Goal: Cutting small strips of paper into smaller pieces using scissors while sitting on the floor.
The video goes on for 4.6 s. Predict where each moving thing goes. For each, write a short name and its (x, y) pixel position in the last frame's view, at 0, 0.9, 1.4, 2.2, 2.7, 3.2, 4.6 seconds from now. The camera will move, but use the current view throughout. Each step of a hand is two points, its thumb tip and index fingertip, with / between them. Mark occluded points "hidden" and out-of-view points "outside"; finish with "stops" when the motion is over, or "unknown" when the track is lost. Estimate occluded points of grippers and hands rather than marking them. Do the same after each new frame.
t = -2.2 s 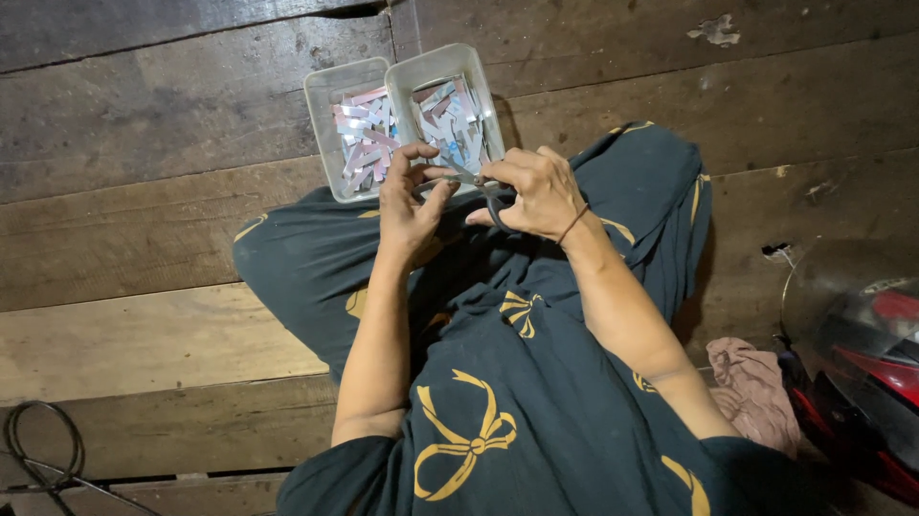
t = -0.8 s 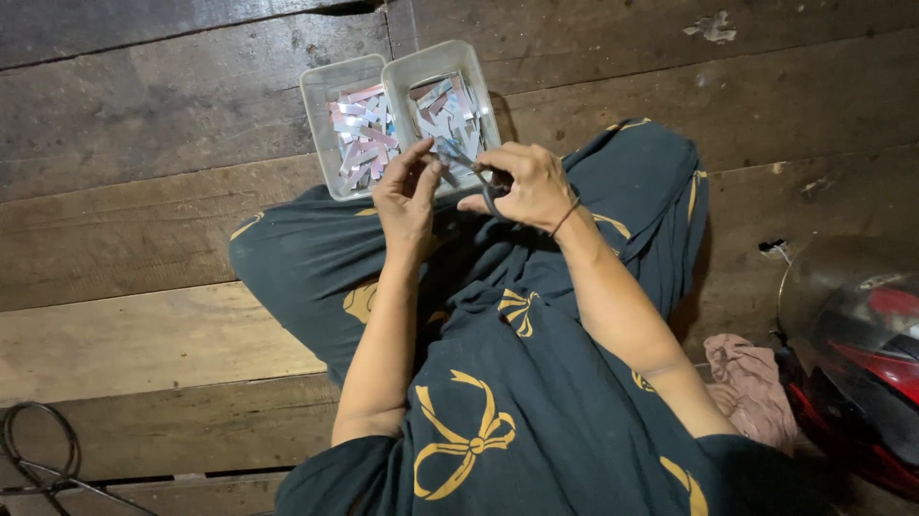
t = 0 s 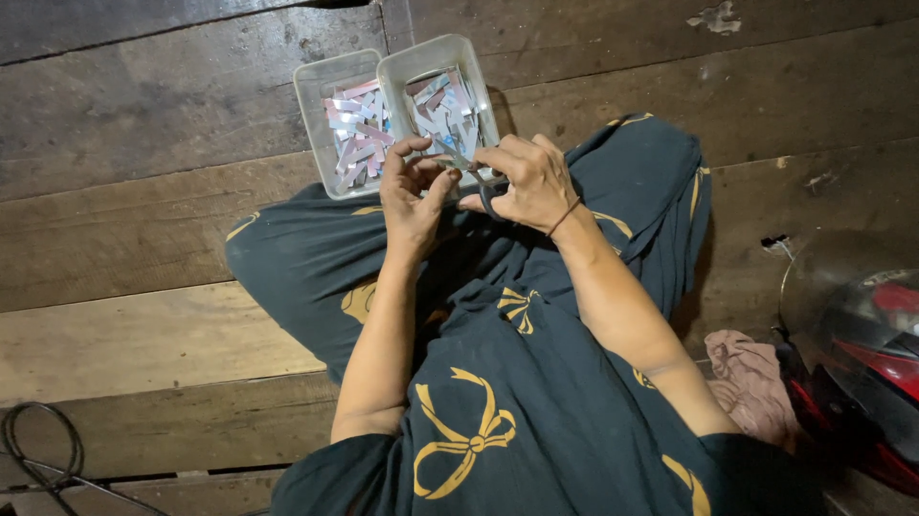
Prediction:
black-handled scissors: (475, 169) (484, 155) (476, 174) (475, 176) (495, 156) (504, 144) (479, 167)
small grey paper strip: (438, 161) (444, 160) (432, 166) (434, 174) (374, 169) hidden hidden
left hand: (455, 171)/(428, 142) (450, 165)/(440, 152) (439, 168)/(421, 148) (441, 173)/(421, 158) (402, 156)/(389, 145) (431, 142)/(434, 143) (457, 169)/(433, 141)
right hand: (459, 203)/(476, 166) (463, 189)/(482, 158) (461, 208)/(478, 169) (464, 208)/(475, 170) (474, 191)/(492, 150) (483, 171)/(505, 136) (465, 197)/(481, 157)

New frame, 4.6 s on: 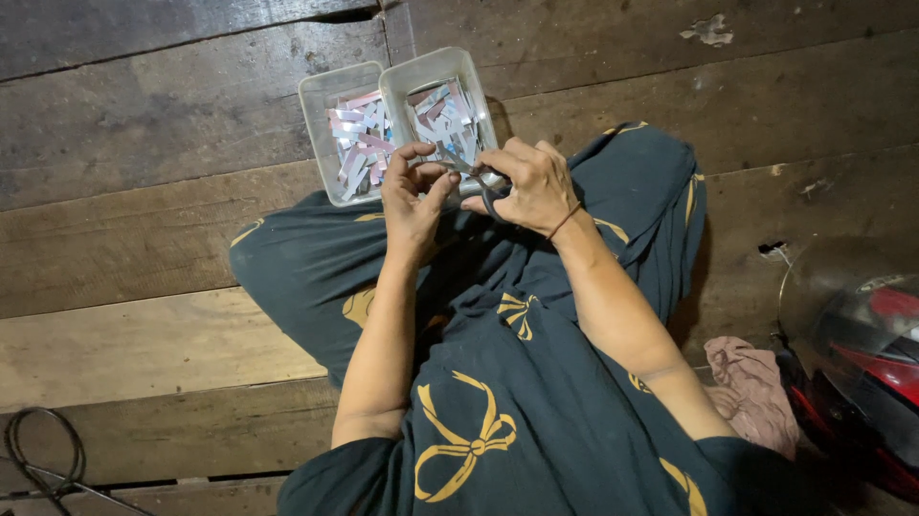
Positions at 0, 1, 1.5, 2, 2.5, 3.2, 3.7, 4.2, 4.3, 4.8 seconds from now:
small pale paper strip: (445, 168) (449, 165) (442, 160) (434, 170) (436, 173) (419, 169) (418, 164) (429, 167) (430, 170) (436, 178)
left hand: (455, 175)/(432, 148) (452, 166)/(436, 151) (446, 164)/(424, 147) (442, 176)/(424, 149) (440, 178)/(426, 150) (438, 167)/(411, 146) (429, 163)/(408, 152) (439, 172)/(416, 138) (440, 177)/(416, 139) (444, 184)/(421, 148)
right hand: (464, 203)/(479, 164) (458, 195)/(474, 168) (462, 188)/(479, 157) (462, 213)/(480, 174) (464, 213)/(482, 176) (461, 209)/(470, 180) (452, 200)/(462, 180) (451, 211)/(469, 173) stops

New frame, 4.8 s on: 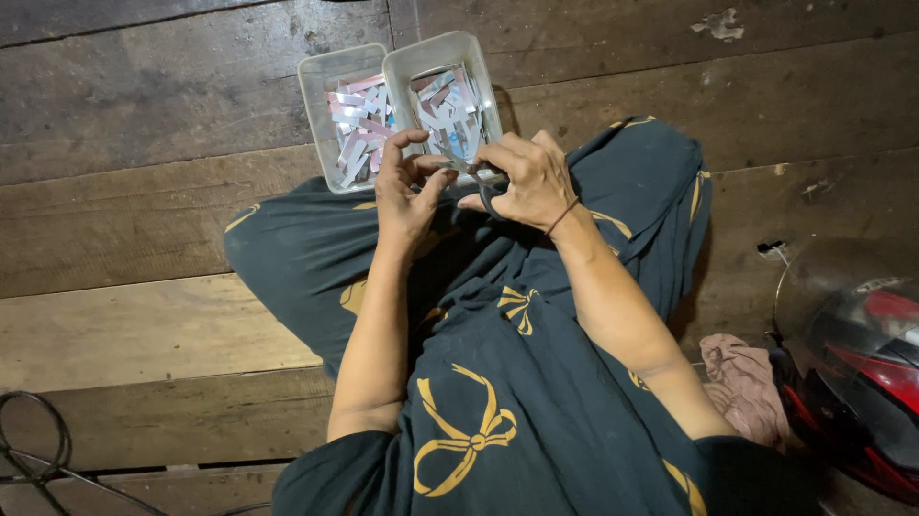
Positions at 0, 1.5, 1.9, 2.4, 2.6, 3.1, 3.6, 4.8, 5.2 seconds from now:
black-handled scissors: (474, 171) (476, 173) (476, 173) (475, 173) (482, 164) (509, 144) (494, 142) (463, 141) (460, 141)
small pale paper strip: (441, 166) (437, 169) (438, 169) (438, 168) (418, 160) hidden hidden hidden hidden
left hand: (448, 173)/(426, 135) (438, 168)/(424, 143) (443, 169)/(424, 149) (441, 168)/(419, 153) (432, 162)/(405, 145) (444, 133)/(440, 127) (444, 140)/(450, 128) stops
right hand: (458, 202)/(478, 165) (463, 202)/(479, 164) (463, 201)/(480, 165) (464, 198)/(480, 166) (470, 184)/(483, 158) (484, 157)/(510, 130) (475, 159)/(496, 133) (440, 166)/(461, 129) (438, 167)/(460, 129)

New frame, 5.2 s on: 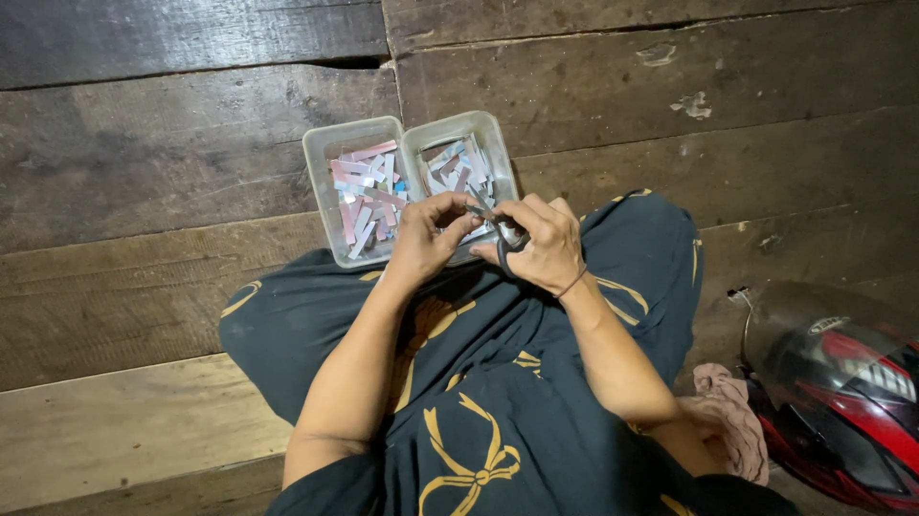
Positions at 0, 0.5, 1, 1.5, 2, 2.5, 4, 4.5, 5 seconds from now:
small blue and silver paper strip: (475, 212) (476, 213) (459, 213) (464, 218) (463, 218) (457, 201) (472, 211) (471, 206) (460, 215)
left hand: (483, 218)/(484, 208) (485, 217)/(482, 208) (477, 216)/(474, 172) (475, 227)/(473, 188) (477, 227)/(473, 192) (466, 207)/(452, 188) (477, 219)/(461, 182) (477, 215)/(460, 184) (470, 220)/(469, 185)

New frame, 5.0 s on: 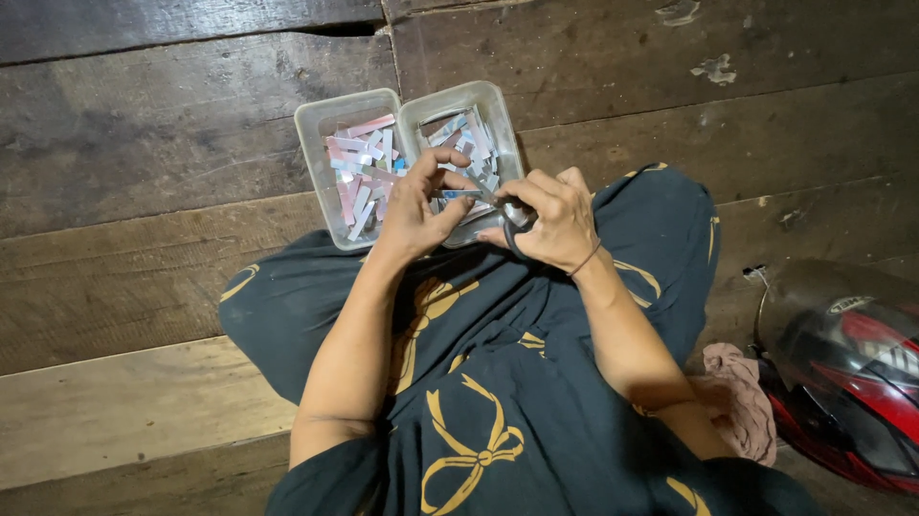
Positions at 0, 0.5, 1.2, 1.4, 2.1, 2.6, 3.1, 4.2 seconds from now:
black-handled scissors: (500, 205) (500, 206) (513, 193) (531, 180) (534, 175) (534, 176) (510, 199) (506, 199)
small blue and silver paper strip: (461, 195) (462, 198) (433, 190) hidden hidden hidden hidden hidden
left hand: (472, 200)/(470, 162) (467, 210)/(467, 169) (441, 200)/(447, 175) (412, 180)/(417, 168) (473, 182)/(481, 177) (480, 200)/(490, 180) (488, 189)/(483, 167) (491, 194)/(485, 175)
right hand: (477, 234)/(501, 197) (476, 237)/(497, 199) (487, 216)/(512, 190) (503, 202)/(531, 176) (505, 198)/(535, 171) (507, 198)/(535, 170) (486, 221)/(510, 185) (483, 220)/(507, 188)

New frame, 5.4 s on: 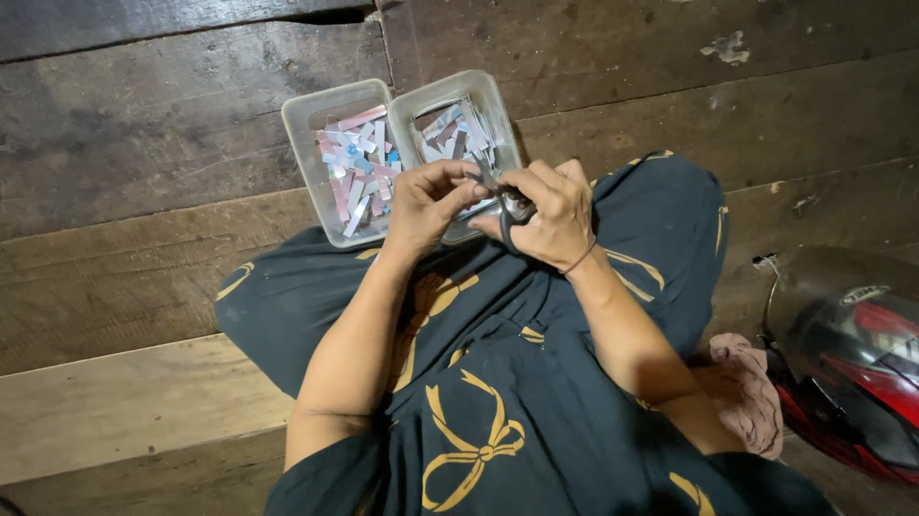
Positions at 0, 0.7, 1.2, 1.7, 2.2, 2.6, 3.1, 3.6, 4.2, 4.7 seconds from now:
black-handled scissors: (498, 193) (502, 193) (501, 195) (501, 198) (513, 195) (517, 197) (503, 195) (500, 194) (508, 189) (503, 194)
small dark grey paper strip: (475, 179) (479, 183) (456, 183) (460, 189) (469, 176) (473, 181) (472, 181) (470, 184) (473, 180) (451, 183)
left hand: (491, 185)/(484, 169) (494, 188)/(485, 174) (479, 185)/(463, 135) (483, 194)/(466, 153) (472, 183)/(451, 161) (464, 175)/(449, 161) (477, 187)/(467, 145) (479, 192)/(466, 151) (483, 189)/(468, 164) (475, 184)/(464, 158)

